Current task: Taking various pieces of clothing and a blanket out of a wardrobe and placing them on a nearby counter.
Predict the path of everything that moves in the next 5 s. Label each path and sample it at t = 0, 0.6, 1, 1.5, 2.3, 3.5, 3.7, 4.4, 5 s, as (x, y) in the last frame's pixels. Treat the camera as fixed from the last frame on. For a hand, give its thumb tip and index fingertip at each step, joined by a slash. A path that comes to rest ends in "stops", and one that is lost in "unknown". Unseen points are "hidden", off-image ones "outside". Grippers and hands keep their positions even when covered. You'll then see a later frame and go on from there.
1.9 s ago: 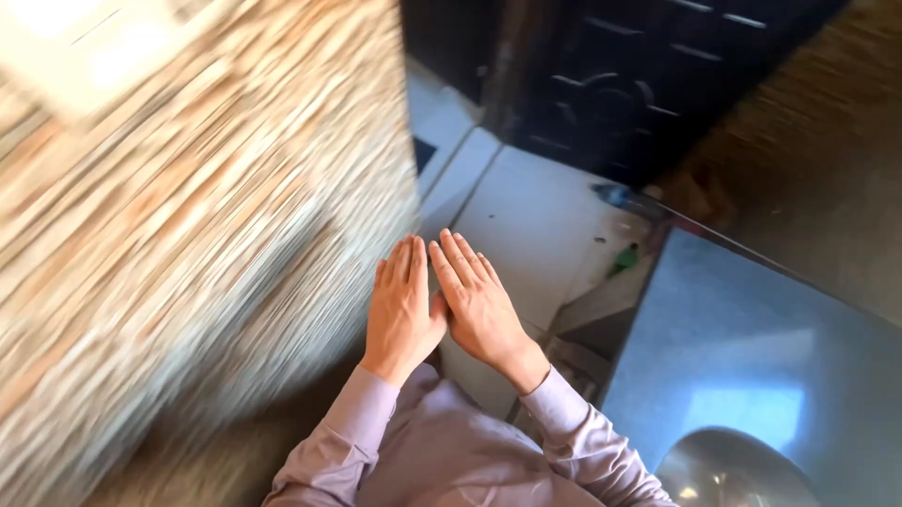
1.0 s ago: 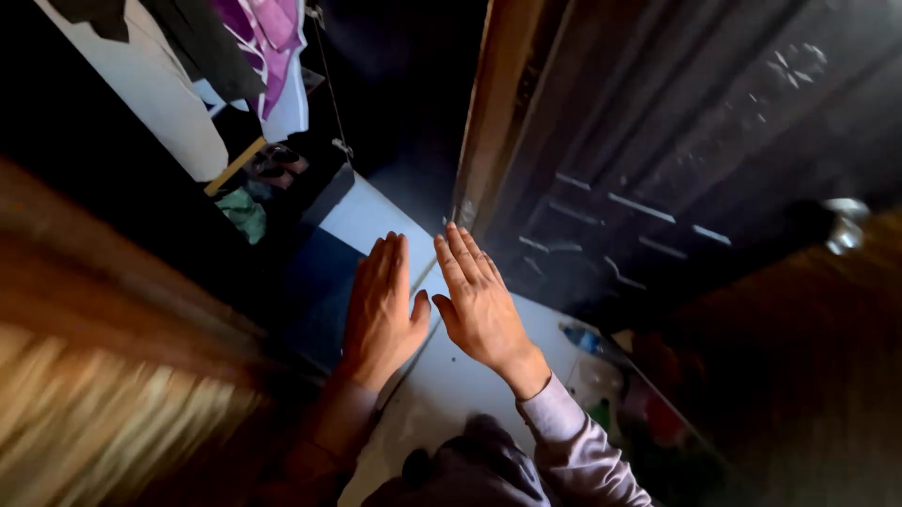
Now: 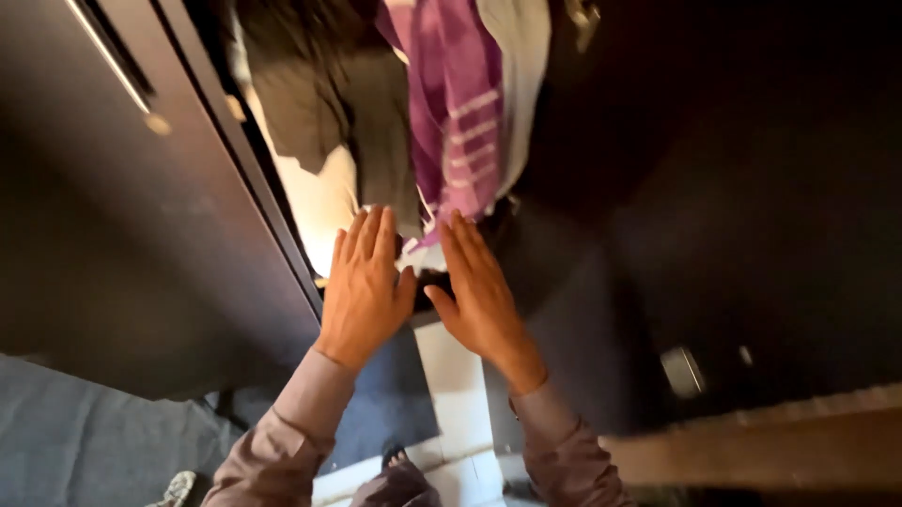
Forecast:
light grey sweat garment: (519, 77) (519, 77) (519, 77) (519, 77) (519, 77) (462, 51) (459, 26) (395, 38) (361, 49)
purple and white striped towel: (454, 113) (454, 113) (454, 113) (443, 57) (411, 41) outside stops
left hand: (406, 270)/(385, 208) (392, 137)/(362, 71) (397, 120)/(378, 70) (409, 55)/(396, 33) (373, 68)/(353, 38) (425, 97)/(430, 58) (454, 124)/(435, 43) (387, 101)/(356, 33) (334, 132)/(325, 99)
right hand: (430, 291)/(445, 225) (408, 165)/(414, 95) (412, 119)/(417, 78) (423, 105)/(413, 94) (453, 23)/(460, 15) (497, 92)/(516, 68) (479, 86)/(473, 62) (428, 91)/(450, 43) (447, 110)/(447, 75)

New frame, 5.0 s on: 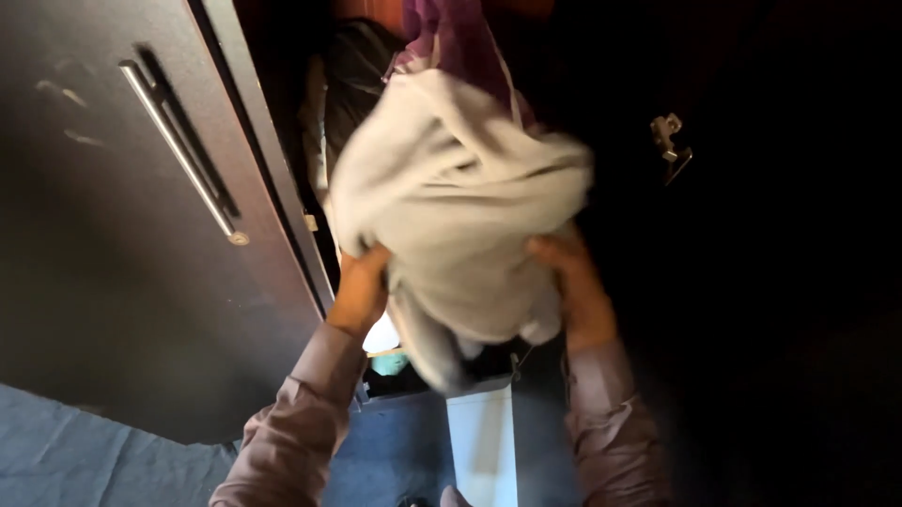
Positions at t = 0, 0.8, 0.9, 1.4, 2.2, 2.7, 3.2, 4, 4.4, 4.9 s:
light grey sweat garment: (458, 211) (456, 287) (461, 310) (355, 494) outside hidden hidden hidden hidden hidden
left hand: (404, 246)/(398, 206) (411, 319)/(403, 275) (415, 345)/(405, 301) outside/(310, 496) outside outside unknown
right hand: (531, 245)/(531, 198) (444, 364)/(451, 317) (451, 389)/(451, 336) outside/(380, 484) outside unknown

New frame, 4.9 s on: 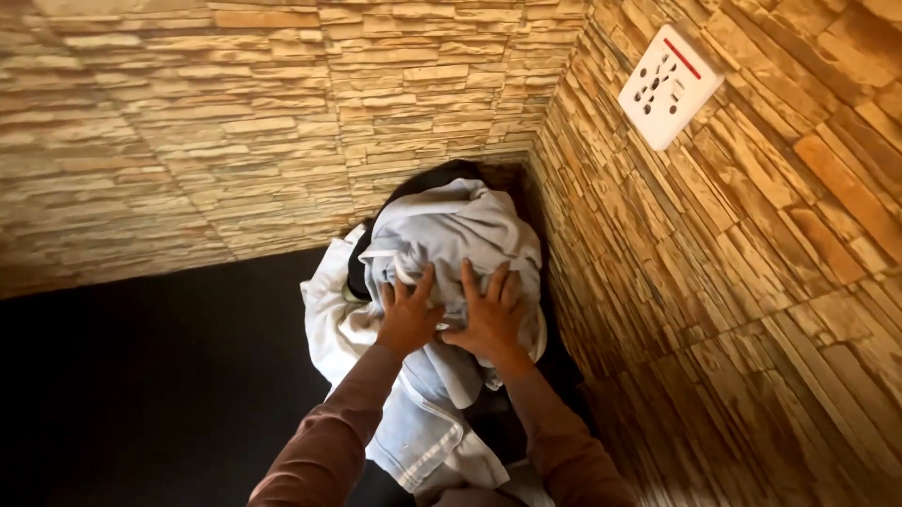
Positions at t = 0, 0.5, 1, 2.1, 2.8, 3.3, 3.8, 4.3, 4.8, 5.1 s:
left hand: (447, 313)/(431, 263) (452, 315)/(442, 266) (466, 365)/(454, 308) outside unknown
right hand: (442, 338)/(468, 260) (447, 328)/(472, 266) (469, 381)/(515, 334) outside unknown

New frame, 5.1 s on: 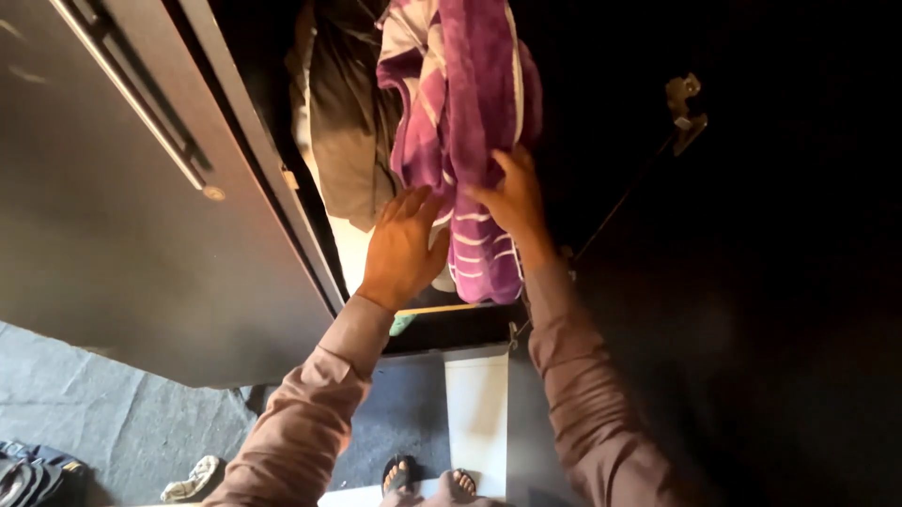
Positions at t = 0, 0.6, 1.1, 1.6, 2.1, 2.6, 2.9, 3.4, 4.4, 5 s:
purple and white striped towel: (462, 134) (460, 153) (447, 181) (445, 202) (436, 268) (441, 283) (424, 318) (401, 429) outside outside
left hand: (445, 231)/(444, 196) (473, 211)/(469, 196) (462, 245)/(410, 177) (441, 259)/(430, 210) (414, 222)/(375, 161) (427, 242)/(412, 171) (386, 286)/(365, 243) (341, 421)/(358, 384) outside outside
right hand: (467, 191)/(488, 148) (522, 180)/(553, 165) (490, 236)/(486, 180) (490, 208)/(488, 170) (490, 240)/(510, 200) (473, 307)/(483, 238) (448, 349)/(472, 254) (439, 487)/(441, 364) outside outside

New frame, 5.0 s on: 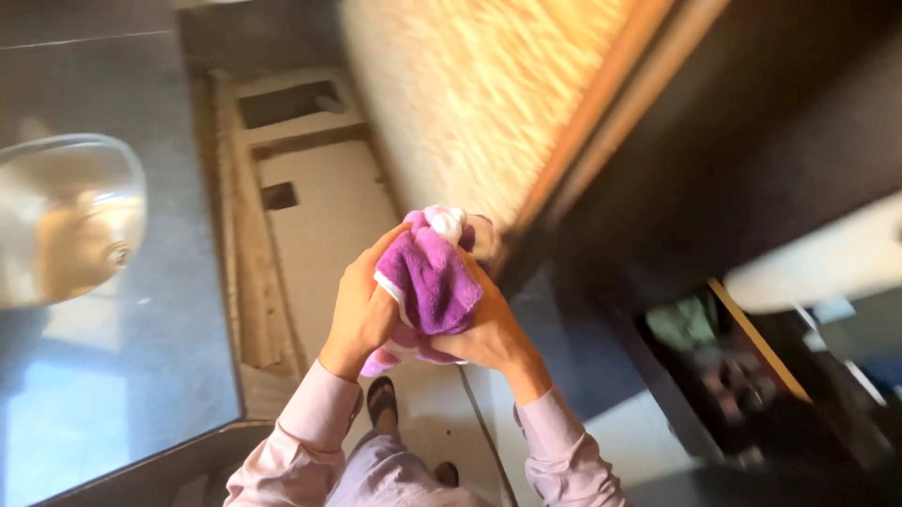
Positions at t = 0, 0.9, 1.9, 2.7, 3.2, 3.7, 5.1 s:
purple and white striped towel: (427, 286) (312, 30) outside outside outside outside hidden
left hand: (406, 260)/(409, 224) (299, 19)/outside outside outside outside outside (372, 155)/(400, 155)
right hand: (420, 335)/(434, 240) (312, 86)/(311, 9) outside outside outside outside (360, 158)/(389, 162)

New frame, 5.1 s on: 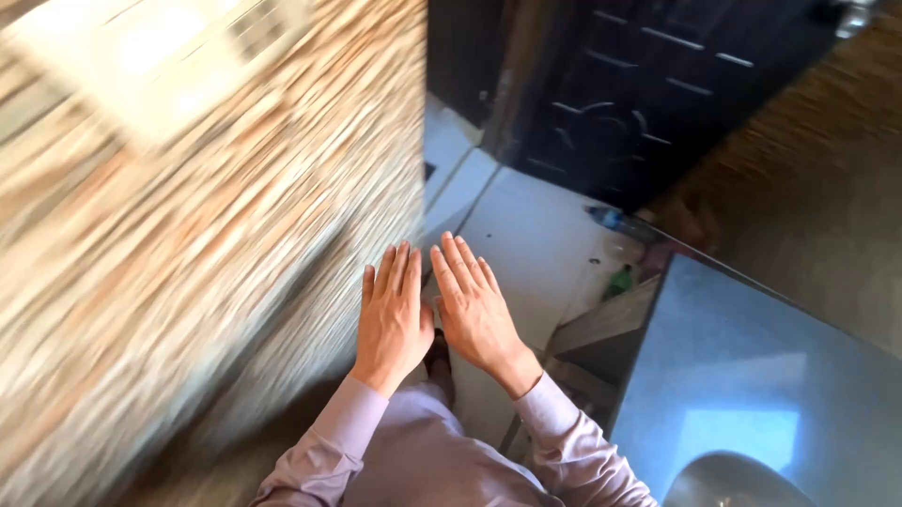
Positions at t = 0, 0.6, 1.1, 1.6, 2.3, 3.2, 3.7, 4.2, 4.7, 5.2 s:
dark brown garment: hidden hidden outside outside outside outside outside outside (233, 1) (306, 55)
left hand: (420, 301)/(415, 249) (491, 118)/(491, 66) (485, 11)/outside outside outside outside outside outside outside outside
right hand: (441, 300)/(437, 247) (510, 118)/(521, 62) outside outside outside outside outside outside outside outside

